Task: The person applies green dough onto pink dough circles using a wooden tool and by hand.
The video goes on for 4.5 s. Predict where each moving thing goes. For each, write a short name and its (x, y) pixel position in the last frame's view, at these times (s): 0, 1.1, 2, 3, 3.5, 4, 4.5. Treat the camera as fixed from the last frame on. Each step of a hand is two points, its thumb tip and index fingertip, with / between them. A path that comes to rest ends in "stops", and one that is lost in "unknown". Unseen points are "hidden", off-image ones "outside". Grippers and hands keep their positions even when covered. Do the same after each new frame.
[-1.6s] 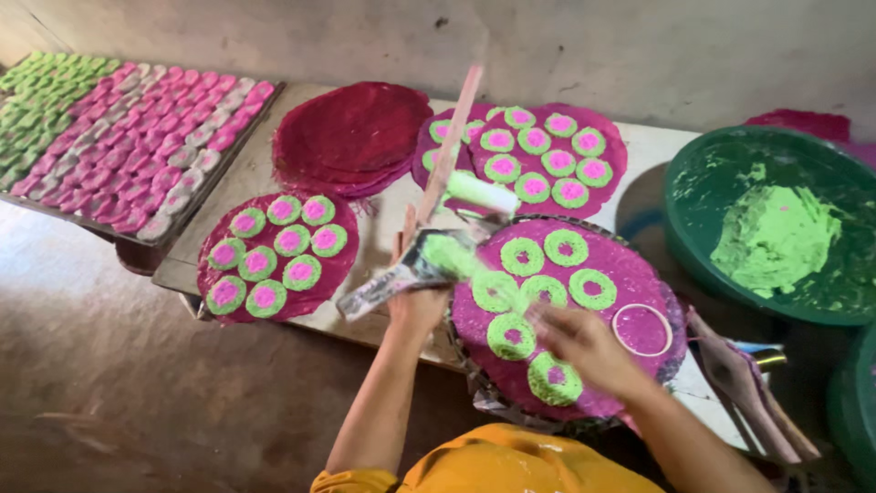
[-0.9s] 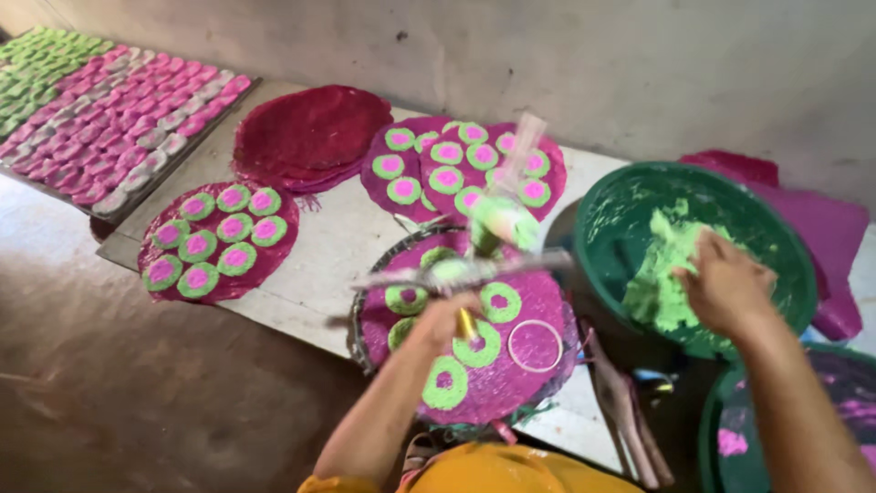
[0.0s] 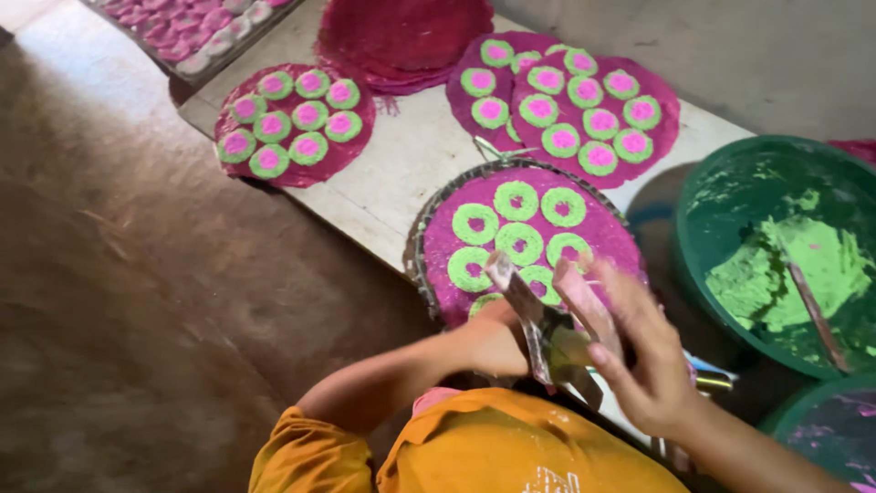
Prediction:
wooden press with green dough: (561, 336) (603, 224) (577, 247) (458, 265) (468, 261) (453, 274) (613, 263)
thin white ring mold: (610, 300) (610, 300) (453, 318) (431, 288) stops
round woven tray with pink liner: (527, 260) (504, 255) stops
left hand: (566, 373)/(574, 336) (413, 191)/(425, 168) (432, 293)/(429, 284) (352, 203)/(375, 198) (377, 200)/(399, 201) (371, 206)/(385, 209) (455, 335)/(419, 260)
right hand: (589, 350)/(612, 269) (597, 300)/(603, 259) (621, 301)/(563, 309) (514, 272)/(512, 318) (519, 273)/(547, 316) (512, 288)/(527, 332) (669, 300)/(595, 317)

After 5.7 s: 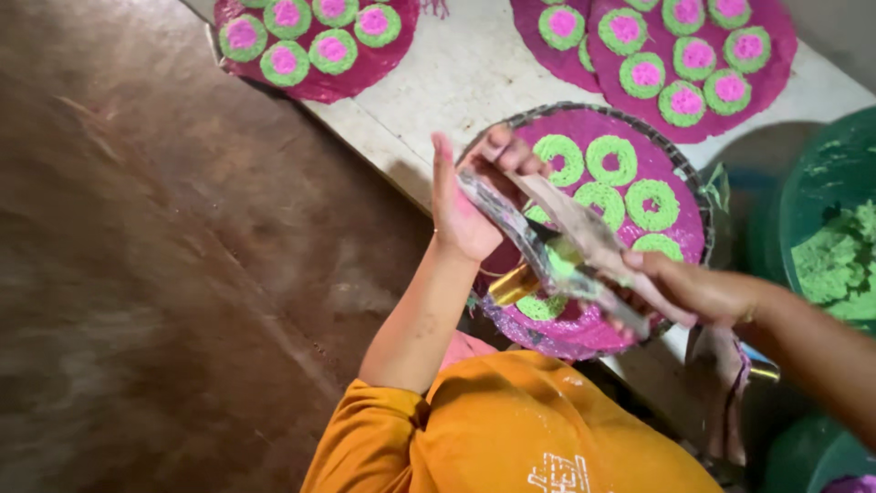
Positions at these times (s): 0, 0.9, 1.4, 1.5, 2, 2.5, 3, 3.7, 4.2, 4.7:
wooden press with green dough: (568, 253) (515, 208) (567, 232) (634, 239) outside (841, 437) (786, 391) outside stops
wooden press with pink dough: (721, 373) (721, 373) (721, 373) (721, 373) (721, 373) (721, 373) (721, 373) outside outside hidden
thin white ring mold: (498, 252) (498, 252) (498, 252) (506, 251) (536, 259) (487, 193) stops
round woven tray with pink liner: (586, 230) (586, 230) (586, 230) (586, 230) (586, 230) (586, 230) (607, 266) (604, 250) (590, 244) (666, 277)
left hand: (427, 127)/(494, 150) (401, 128)/(434, 157) (433, 160)/(499, 154) (527, 232)/(500, 168) (536, 297)/(516, 225) (480, 201)/(464, 160) (494, 239)/(502, 225) (483, 239)/(494, 230) (481, 250)/(480, 228) (717, 449)/(770, 380)
right hand: (623, 253)/(607, 299) (564, 219)/(568, 230) (641, 247)/(649, 283) (705, 268)/(699, 305) outside/(798, 424) (718, 473)/(700, 472) (690, 413)/(721, 439) (783, 413)/(835, 406) (776, 427)/(817, 422) outside

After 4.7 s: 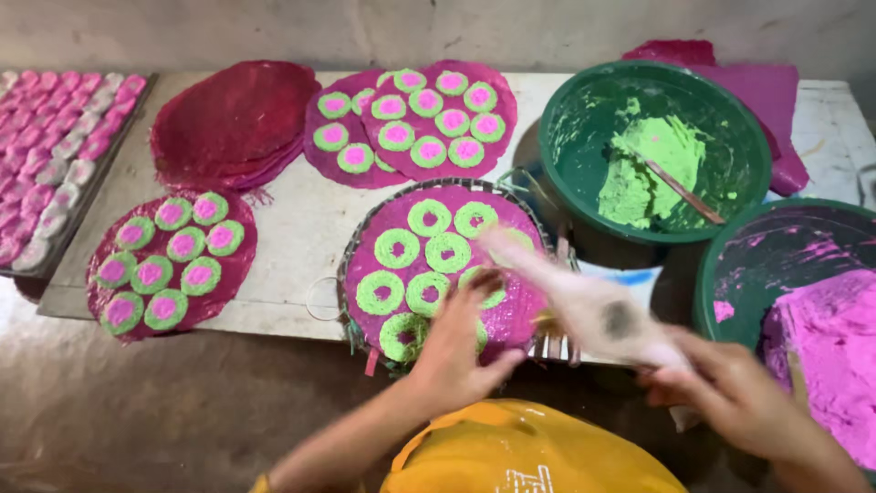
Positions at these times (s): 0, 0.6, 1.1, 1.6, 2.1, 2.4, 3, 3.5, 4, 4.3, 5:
wooden press with pink dough: (609, 318) (553, 318) (508, 318) (657, 233) (684, 249) (705, 255) (653, 176) (495, 251) (339, 210) (317, 211) (338, 270)
wooden spatula for pink dough: (797, 373) (797, 373) (797, 373) (782, 250) (806, 260) (825, 264) (840, 319) (580, 289) (315, 267) (323, 231) (329, 278)
left hand: (511, 355)/(493, 284) (521, 430)/(545, 422) (512, 336)/(530, 347) (668, 281)/(676, 268) (709, 292)/(711, 271) (726, 293)/(727, 267) (686, 205)/(682, 176) (495, 277)/(497, 243) (300, 225)/(281, 196) (287, 206)/(253, 189) (304, 281)/(300, 236)
right hand: (660, 374)/(642, 336) (640, 452)/(655, 433) (782, 340)/(789, 325) (777, 336)/(783, 333) (826, 286)/(830, 285) (772, 290)/(775, 290) outside/(864, 350) (520, 298)/(512, 281) (361, 299)/(348, 269) (360, 268)/(360, 244) (314, 294)/(311, 274)

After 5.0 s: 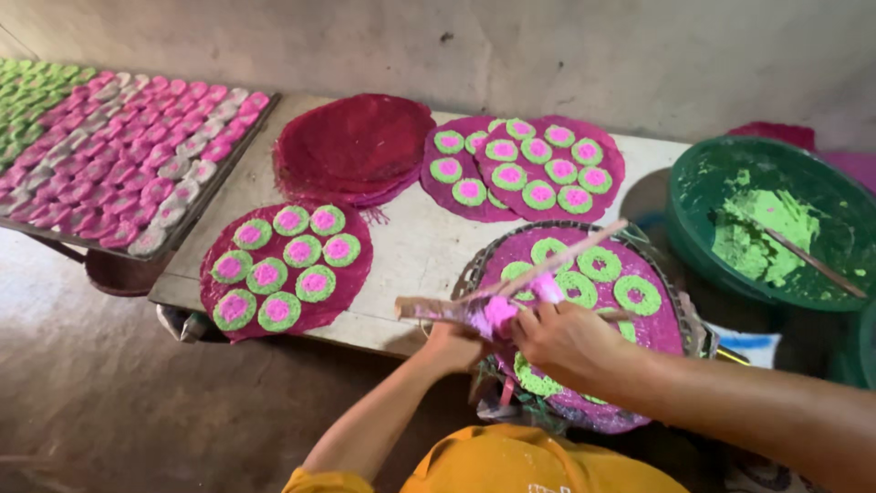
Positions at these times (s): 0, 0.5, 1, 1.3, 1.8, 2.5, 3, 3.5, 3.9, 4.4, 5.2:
wooden press with pink dough: (490, 308) (496, 295) (500, 294) (477, 258) (565, 242) (805, 344) (677, 430) (554, 289) (542, 278) (537, 279) (565, 328)
wooden spatula for pink dough: (595, 315) (606, 311) (622, 330) (559, 265) (602, 280) outside stops
left hand: (514, 314)/(507, 269) (518, 312)/(519, 263) (515, 293)/(512, 249) (495, 256)/(484, 229) (587, 263)/(559, 205) (732, 387)/(753, 375) (682, 456)/(666, 419) (503, 316)/(519, 235) (448, 233)/(466, 220) (434, 234)/(461, 230) (475, 263)/(495, 265)
right hand: (546, 329)/(538, 308) (548, 325)/(540, 309) (567, 330)/(558, 310) (598, 306)/(587, 275) (640, 324)/(639, 301) outside (759, 447)/(749, 434) (628, 286)/(572, 333) (590, 281)/(583, 330) (570, 287)/(578, 336) (609, 345)/(608, 394)

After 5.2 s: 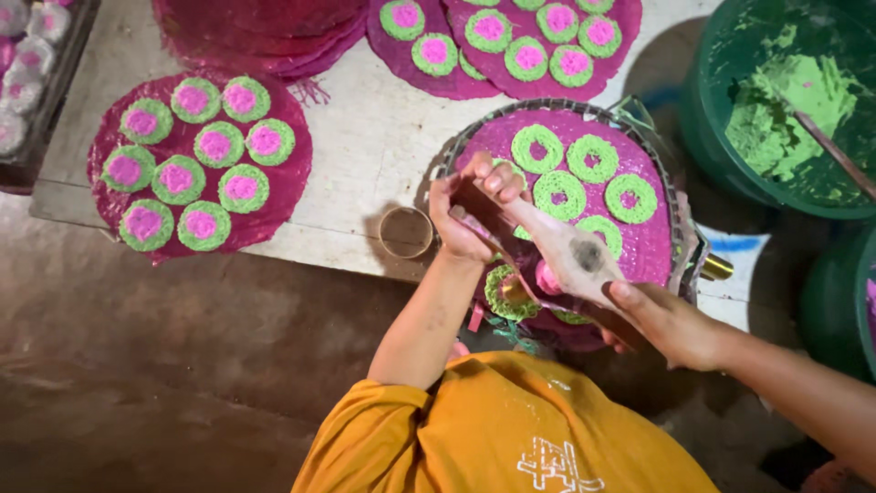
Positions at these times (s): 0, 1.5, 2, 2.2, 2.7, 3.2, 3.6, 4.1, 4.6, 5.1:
wooden press with pink dough: (568, 263) (654, 263) (650, 275) (644, 264) (655, 221) (669, 213) (699, 220) (806, 288) (865, 333) (844, 325)
left hand: (450, 178)/(479, 181) (554, 152)/(581, 158) (561, 166)/(577, 181) (569, 142)/(589, 162) (574, 102)/(590, 124) (585, 99)/(623, 126) (584, 218)/(592, 192) (609, 259)/(638, 233) (857, 440)/outside (866, 402)/outside
right hand: (620, 280)/(606, 323) (712, 290)/(674, 336) (687, 302)/(671, 343) (688, 286)/(659, 321) (691, 245)/(678, 274) (704, 242)/(674, 264) (740, 258)/(684, 267) (807, 329)/(727, 336) (769, 350)/(758, 408) (760, 343)/(766, 390)

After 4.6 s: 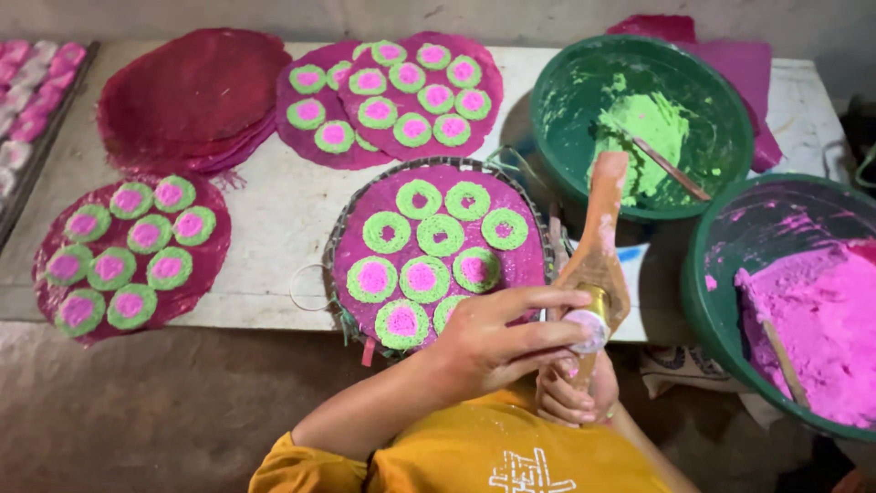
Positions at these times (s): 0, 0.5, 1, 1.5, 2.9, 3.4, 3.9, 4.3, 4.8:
wooden press with pink dough: (595, 281) (592, 281) (576, 273) (465, 241) (393, 198) (433, 213) (425, 179) (417, 185) (437, 173)
left hand: (569, 354)/(583, 328) (586, 327)/(590, 304) (565, 312)/(583, 294) (406, 251)/(397, 249) (296, 131)/(328, 152) (372, 155)/(387, 172) (349, 114)/(369, 132) (356, 129)/(369, 147) (376, 146)/(408, 161)
right hand: (587, 326)/(575, 375) (584, 324)/(586, 361) (586, 312)/(579, 348) (504, 264)/(467, 291) (433, 214)/(449, 259) (457, 226)/(472, 238) (454, 197)/(467, 229) (434, 190)/(452, 196) (452, 183)/(464, 203)

